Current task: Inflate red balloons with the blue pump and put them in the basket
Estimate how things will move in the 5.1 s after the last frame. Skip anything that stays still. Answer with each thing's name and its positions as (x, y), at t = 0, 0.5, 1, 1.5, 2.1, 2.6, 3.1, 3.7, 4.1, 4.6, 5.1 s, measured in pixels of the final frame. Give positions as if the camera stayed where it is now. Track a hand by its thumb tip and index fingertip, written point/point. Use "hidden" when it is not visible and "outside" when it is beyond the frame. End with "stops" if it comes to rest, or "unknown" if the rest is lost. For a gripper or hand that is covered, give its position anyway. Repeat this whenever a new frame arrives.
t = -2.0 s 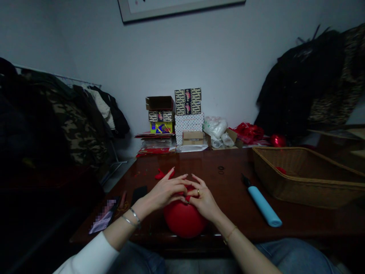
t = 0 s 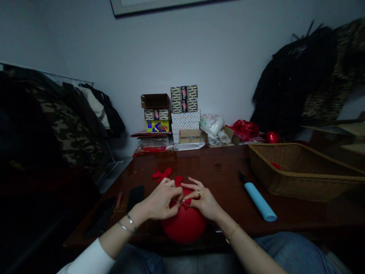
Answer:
large inflated red balloon: (184, 221) (184, 221) (181, 220) (181, 222) (181, 221) (185, 222) (187, 223) (184, 217) (183, 219) (181, 218) (178, 226)
left hand: (177, 204)/(176, 205) (171, 193)/(180, 194) (172, 183)/(174, 179) (184, 197)/(182, 183) (183, 192)/(185, 191) (183, 196)/(190, 189) (177, 188)/(181, 184) (176, 191)/(179, 184) (177, 189)/(180, 180) (174, 194)/(178, 194) (176, 206)/(176, 208)
right hand: (184, 203)/(182, 200) (185, 194)/(183, 195) (186, 194)/(183, 191) (185, 195)/(180, 186) (184, 196)/(179, 193) (186, 193)/(179, 187) (193, 195)/(192, 201) (184, 181)/(184, 174) (174, 200)/(174, 189) (174, 199)/(176, 200) (172, 211)/(173, 209)

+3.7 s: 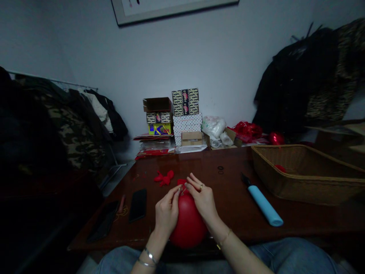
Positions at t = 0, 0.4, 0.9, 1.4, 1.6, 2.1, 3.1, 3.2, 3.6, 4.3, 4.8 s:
large inflated red balloon: (187, 221) (186, 223) (184, 222) (181, 230) (181, 233) (182, 234) (182, 239) (182, 239) (178, 212) (180, 221) (181, 218)
left hand: (178, 195)/(182, 188) (179, 193)/(182, 183) (177, 197)/(180, 197) (178, 209)/(179, 212) (178, 214)/(178, 217) (179, 216)/(181, 217) (177, 207)/(177, 210) (176, 206)/(176, 207) (174, 201)/(173, 196) (178, 193)/(172, 185) (182, 201)/(183, 193)
right hand: (186, 185)/(186, 177) (176, 203)/(177, 192) (177, 202)/(179, 204) (174, 214)/(176, 213) (175, 216)/(177, 215) (174, 216)/(176, 216) (181, 216)/(181, 215) (183, 212)/(183, 211) (186, 200)/(182, 199) (185, 204)/(181, 198) (186, 202)/(180, 202)

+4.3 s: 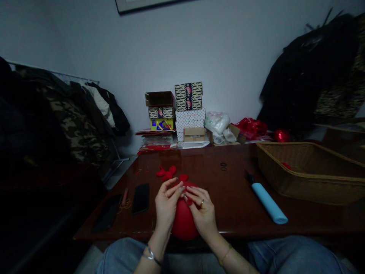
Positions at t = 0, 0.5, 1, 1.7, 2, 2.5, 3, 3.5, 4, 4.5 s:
large inflated red balloon: (184, 216) (185, 213) (184, 211) (183, 212) (188, 209) (185, 210) (185, 208) (185, 208) stops
left hand: (182, 188)/(176, 181) (186, 197)/(187, 188) (186, 196)/(188, 189) (187, 197)/(188, 191) (185, 197)/(185, 190) (187, 193)/(183, 185) (184, 204)/(182, 184) (180, 191)/(184, 190) stops
right hand: (189, 200)/(185, 193) (190, 198)/(184, 198) (195, 198)/(191, 195) (196, 195)/(194, 193) (198, 192)/(195, 193) (185, 207)/(188, 183) (185, 229)/(193, 184) (187, 202)/(187, 190) (189, 192)/(188, 194) (197, 189)/(195, 186)

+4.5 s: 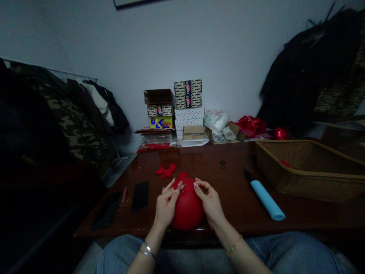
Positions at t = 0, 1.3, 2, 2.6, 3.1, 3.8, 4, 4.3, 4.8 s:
large inflated red balloon: (186, 205) (198, 178) (223, 163) (252, 146) (282, 138) (304, 147) (291, 153) stops
left hand: (179, 190)/(185, 188) (197, 192)/(192, 166) (225, 174)/(222, 150) (255, 157)/(252, 132) (285, 148)/(285, 121) (296, 151)/(290, 129) unknown
right hand: (195, 186)/(193, 183) (208, 196)/(213, 167) (233, 177)/(243, 153) (261, 158)/(280, 137) (288, 149)/(319, 128) (299, 155)/(341, 138) (298, 153)/(333, 139) (287, 152)/(312, 138) (251, 160)/(262, 148)

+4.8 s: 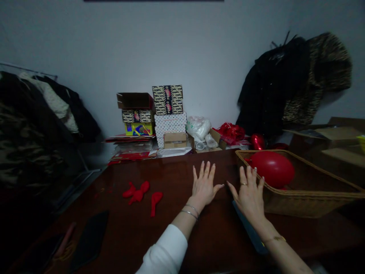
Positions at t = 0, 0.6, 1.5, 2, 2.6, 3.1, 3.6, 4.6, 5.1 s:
small red balloon: (137, 196) (137, 196) (130, 190) (170, 200) (175, 199) (172, 195) (173, 195) (172, 198) (165, 200)
blue hand pump: (246, 225) (246, 225) (246, 225) (246, 225) (239, 209) (230, 207) (206, 226) (197, 225) (193, 227)
left hand: (223, 185)/(216, 165) (170, 195)/(165, 181) (133, 189)/(132, 192) (171, 187)/(166, 190) (173, 208)/(168, 207) (170, 195)/(170, 194) (171, 194)/(171, 192) (177, 197)/(179, 196) (170, 192)/(175, 196)
right hand: (231, 182)/(242, 167) (219, 196)/(226, 182) (221, 203)/(229, 188) (226, 203)/(233, 190) (236, 214)/(242, 201) (235, 216)/(237, 201) (217, 240)/(208, 215) (207, 238)/(201, 215) (200, 241)/(197, 216)

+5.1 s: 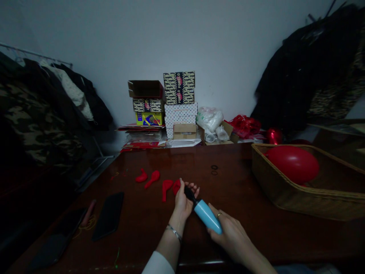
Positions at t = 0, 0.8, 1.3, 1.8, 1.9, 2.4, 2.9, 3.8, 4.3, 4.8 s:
small red balloon: (177, 187) (170, 180) (161, 173) (164, 172) (167, 174) (168, 173) (158, 166) (172, 171) (160, 169) (157, 168)
blue hand pump: (206, 215) (205, 210) (224, 234) (214, 223) (209, 217) (205, 211) (222, 229) (205, 208) (211, 219) (215, 221)
left hand: (183, 180)/(188, 184) (175, 173)/(178, 177) (171, 170)/(173, 175) (176, 173)/(178, 178) (179, 174)/(181, 180) (181, 174)/(183, 179) (170, 166)/(171, 171) (185, 174)/(187, 181) (173, 169)/(174, 175) (171, 169)/(172, 173)
right hand: (213, 228)/(209, 204) (211, 223)/(211, 205) (235, 250)/(233, 230) (222, 235)/(223, 218) (217, 227)/(218, 211) (211, 220)/(214, 205) (230, 242)/(230, 222) (210, 217)/(213, 204) (218, 230)/(218, 215) (220, 233)/(222, 217)

